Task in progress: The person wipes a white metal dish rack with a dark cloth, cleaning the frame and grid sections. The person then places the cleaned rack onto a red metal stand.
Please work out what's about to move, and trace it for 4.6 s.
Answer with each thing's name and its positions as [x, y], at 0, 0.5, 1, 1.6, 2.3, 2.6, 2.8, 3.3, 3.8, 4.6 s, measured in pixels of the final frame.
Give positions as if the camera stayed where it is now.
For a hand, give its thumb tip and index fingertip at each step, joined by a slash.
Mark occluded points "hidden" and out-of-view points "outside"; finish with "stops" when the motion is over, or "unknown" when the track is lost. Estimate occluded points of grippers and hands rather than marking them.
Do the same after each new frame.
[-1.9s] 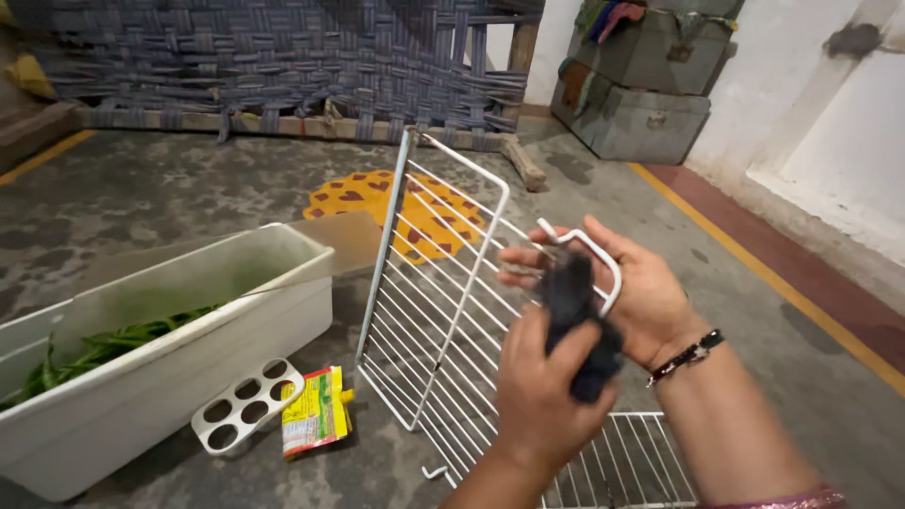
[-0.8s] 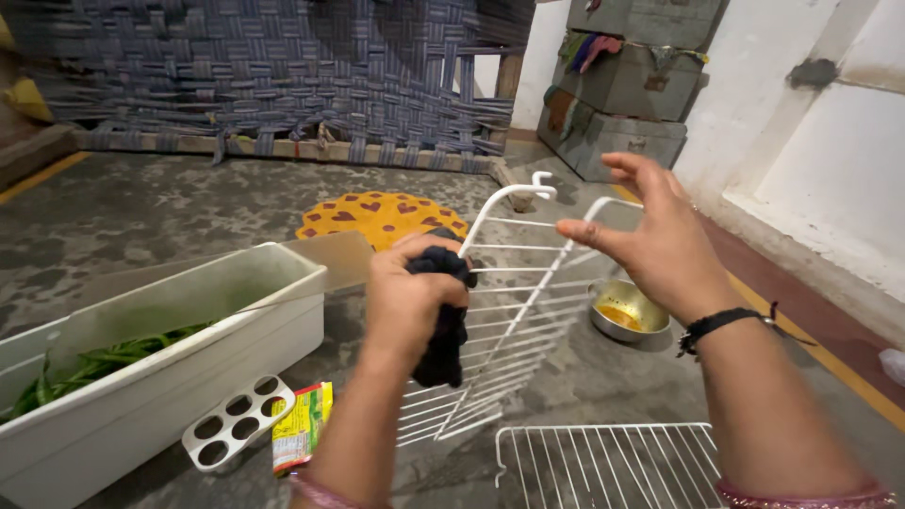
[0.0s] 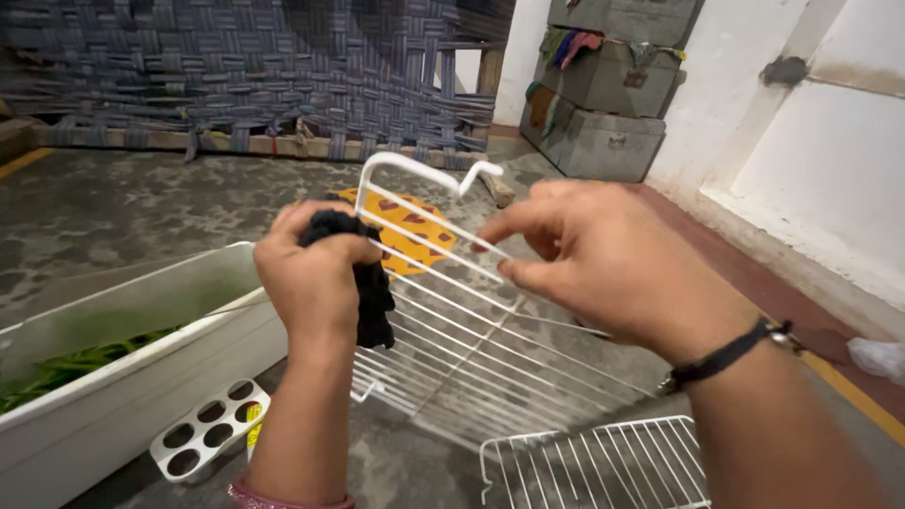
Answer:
white wire rack with flat trim: [481, 332] [497, 376] [510, 378] [485, 386] [482, 367] [480, 364] [482, 354] [495, 347] [488, 350] [465, 369]
dark cloth: [359, 271] [385, 304] [403, 297] [445, 279] [384, 281] [464, 234] [519, 247] [440, 238] [437, 227] [340, 228]
left hand: [370, 248]/[353, 222] [396, 280]/[382, 257] [401, 276]/[382, 245] [473, 305]/[473, 262] [395, 290]/[394, 252] [468, 212]/[433, 179] [506, 262]/[493, 219] [485, 207]/[468, 201] [436, 164]/[430, 179] [246, 165]/[292, 163]
right hand: [506, 273]/[485, 241] [499, 299]/[485, 266] [517, 298]/[505, 272] [498, 312]/[480, 290] [506, 301]/[512, 293] [508, 289]/[515, 287] [513, 275]/[508, 270] [505, 289]/[511, 288] [500, 289]/[515, 281] [467, 304]/[487, 294]

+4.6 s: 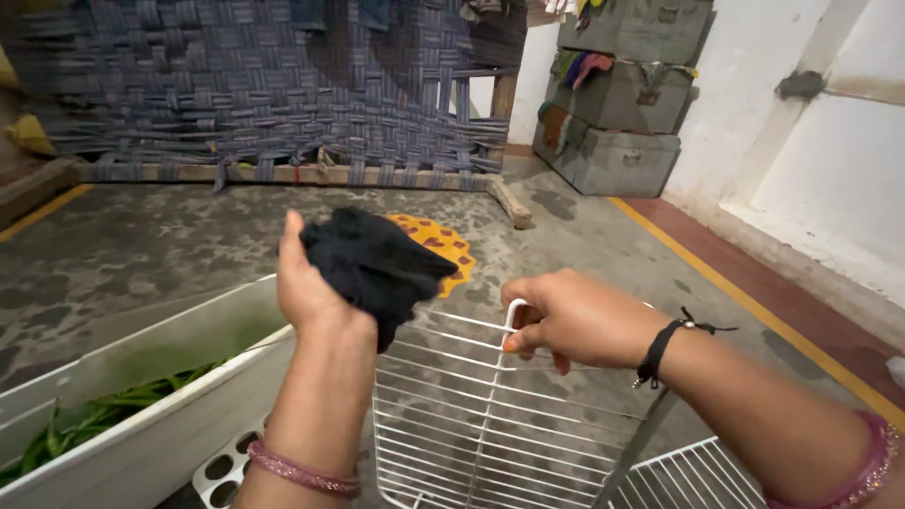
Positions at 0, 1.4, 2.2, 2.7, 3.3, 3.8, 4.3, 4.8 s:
white wire rack with flat trim: [502, 410] [503, 401] [507, 404] [508, 411] [526, 416] [527, 418] [520, 405] [520, 400]
dark cloth: [373, 269] [450, 325] [528, 382] [431, 368] [496, 382] [532, 404] [538, 408] [406, 327]
left hand: [286, 214]/[328, 209] [473, 367]/[436, 325] [561, 432]/[561, 380] [468, 401]/[439, 357] [549, 422]/[525, 367] [565, 447]/[566, 396] [565, 443]/[547, 381] [417, 292]/[401, 275]
right hand: [501, 344]/[520, 334] [518, 309]/[538, 314] [516, 310]/[547, 317] [523, 351]/[557, 312] [528, 353]/[553, 309] [535, 352]/[559, 311] [534, 350]/[562, 311] [529, 358]/[557, 313]

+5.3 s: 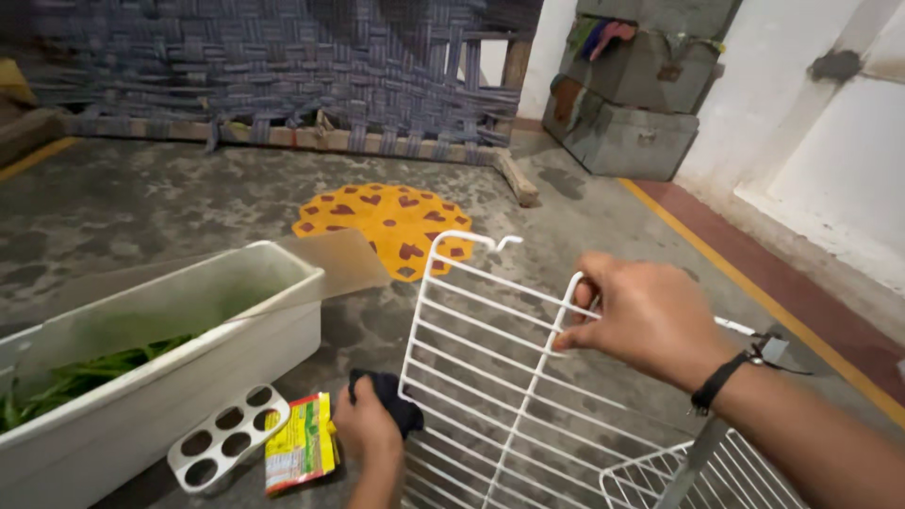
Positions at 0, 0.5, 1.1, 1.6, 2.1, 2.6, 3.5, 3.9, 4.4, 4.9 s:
white wire rack with flat trim: [534, 396] [523, 409] [528, 410] [520, 401] [532, 388] [526, 368] [465, 433] [461, 434] [488, 426] [508, 433]
dark cloth: [386, 402] [424, 362] [462, 391] [550, 424] [448, 320] [443, 246] [537, 351] [393, 318] [358, 281] [532, 339]
left hand: [364, 362]/[366, 363] [416, 381]/[388, 358] [497, 416]/[470, 371] [587, 470]/[582, 418] [467, 327]/[441, 299] [430, 226]/[408, 206] [546, 363]/[535, 332] [393, 326]/[376, 290] [345, 270]/[324, 252] [549, 357]/[537, 307]
right hand: [548, 342]/[588, 298] [548, 345]/[595, 307] [554, 347]/[599, 312] [533, 318]/[582, 311] [558, 296]/[610, 302] [646, 288]/[666, 297] [556, 390]/[547, 398] [532, 393]/[532, 402] [572, 374]/[602, 395] [541, 391]/[548, 409]

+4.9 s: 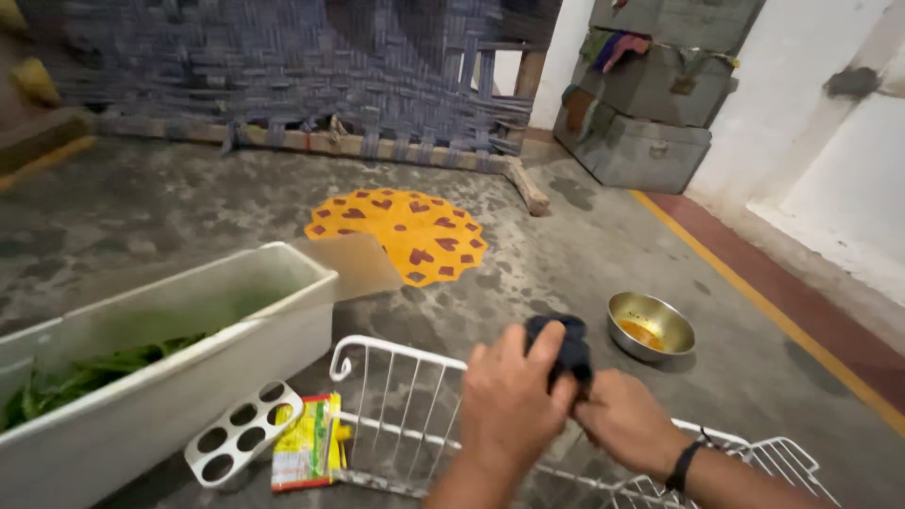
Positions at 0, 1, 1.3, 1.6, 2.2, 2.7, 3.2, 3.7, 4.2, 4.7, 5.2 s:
white wire rack with flat trim: [530, 445] [505, 436] [508, 441] [517, 440] [505, 445] [505, 448] [519, 433] [510, 393] [471, 365] [488, 380] [487, 374]
dark cloth: [560, 353] [364, 318] [368, 393] [387, 346] [433, 332] [435, 352] [428, 361] [358, 301] [478, 224] [576, 281] [524, 290]
left hand: [576, 372]/[566, 321] [375, 359]/[363, 323] [390, 412]/[368, 384] [414, 375]/[388, 346] [467, 376]/[450, 341] [473, 395]/[452, 349] [438, 399]/[405, 350] [343, 311]/[328, 279] [450, 245]/[428, 184] [550, 286]/[564, 224] [578, 283]/[580, 281]
right hand: [565, 405]/[571, 423] [521, 378]/[556, 390] [524, 395]/[572, 389] [527, 396]/[572, 390] [526, 403]/[569, 392] [524, 406]/[567, 394] [539, 364]/[550, 389] [601, 354]/[595, 371] [596, 367]/[574, 318] [596, 289]/[586, 281] [580, 288]/[586, 280]

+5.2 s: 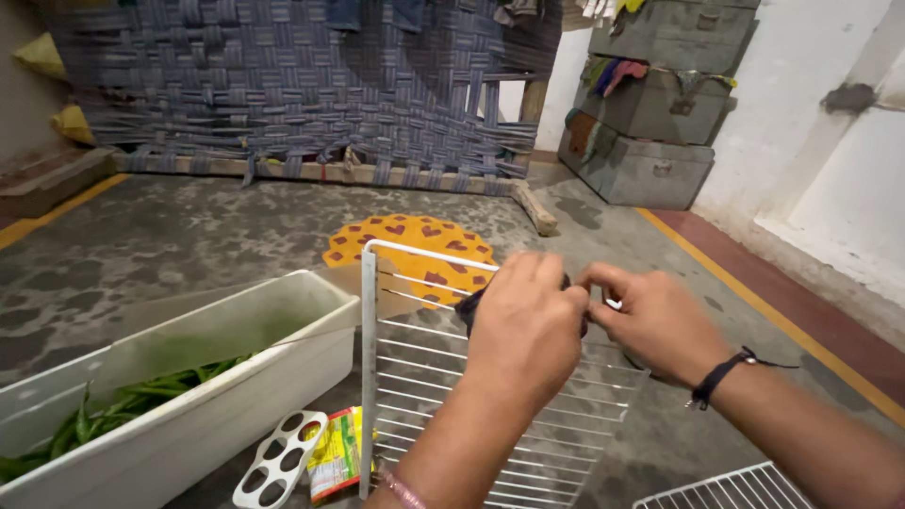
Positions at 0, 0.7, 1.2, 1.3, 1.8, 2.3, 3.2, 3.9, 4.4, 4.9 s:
white wire rack with flat trim: [488, 382] [508, 379] [500, 379] [505, 379] [507, 370] [540, 369] [562, 381] [560, 368] [557, 367] [597, 376]
dark cloth: [516, 303] [404, 252] [304, 221] [256, 217] [398, 273] [485, 252] [493, 323] [520, 288] [524, 297] [491, 365]
left hand: [563, 294]/[566, 293] [416, 259]/[382, 234] [275, 199]/[303, 187] [222, 191]/[259, 176] [432, 287]/[407, 242] [526, 266]/[490, 211] [508, 309]/[498, 286] [538, 305]/[518, 268] [562, 305]/[550, 288] [505, 354]/[495, 324]
right hand: [568, 299]/[575, 292] [595, 302]/[610, 305] [590, 299]/[606, 300] [593, 299]/[606, 298] [607, 287]/[617, 298] [578, 259]/[579, 258] [592, 232]/[588, 265] [606, 215]/[598, 248] [597, 219]/[590, 248] [662, 214]/[652, 253]

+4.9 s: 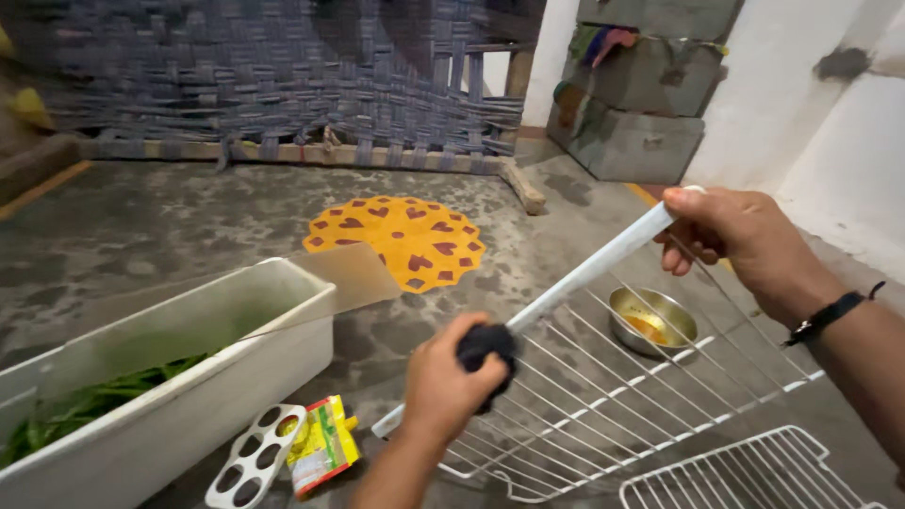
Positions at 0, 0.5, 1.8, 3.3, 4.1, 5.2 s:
white wire rack with flat trim: [601, 368] [582, 372] [558, 387] [534, 395] [542, 391] [456, 425]
dark cloth: [486, 359] [528, 314] [489, 344] [557, 307] [443, 277] [487, 389]
left hand: [502, 346]/[489, 314] [538, 312]/[520, 282] [497, 351]/[490, 315] [574, 281]/[552, 271] [446, 250]/[432, 241] [491, 426]/[480, 385]
right hand: [673, 189]/[660, 233] [635, 198]/[630, 243] [658, 249]/[651, 252] [572, 333]/[591, 329] [561, 332]/[587, 337] [537, 396]/[545, 413]

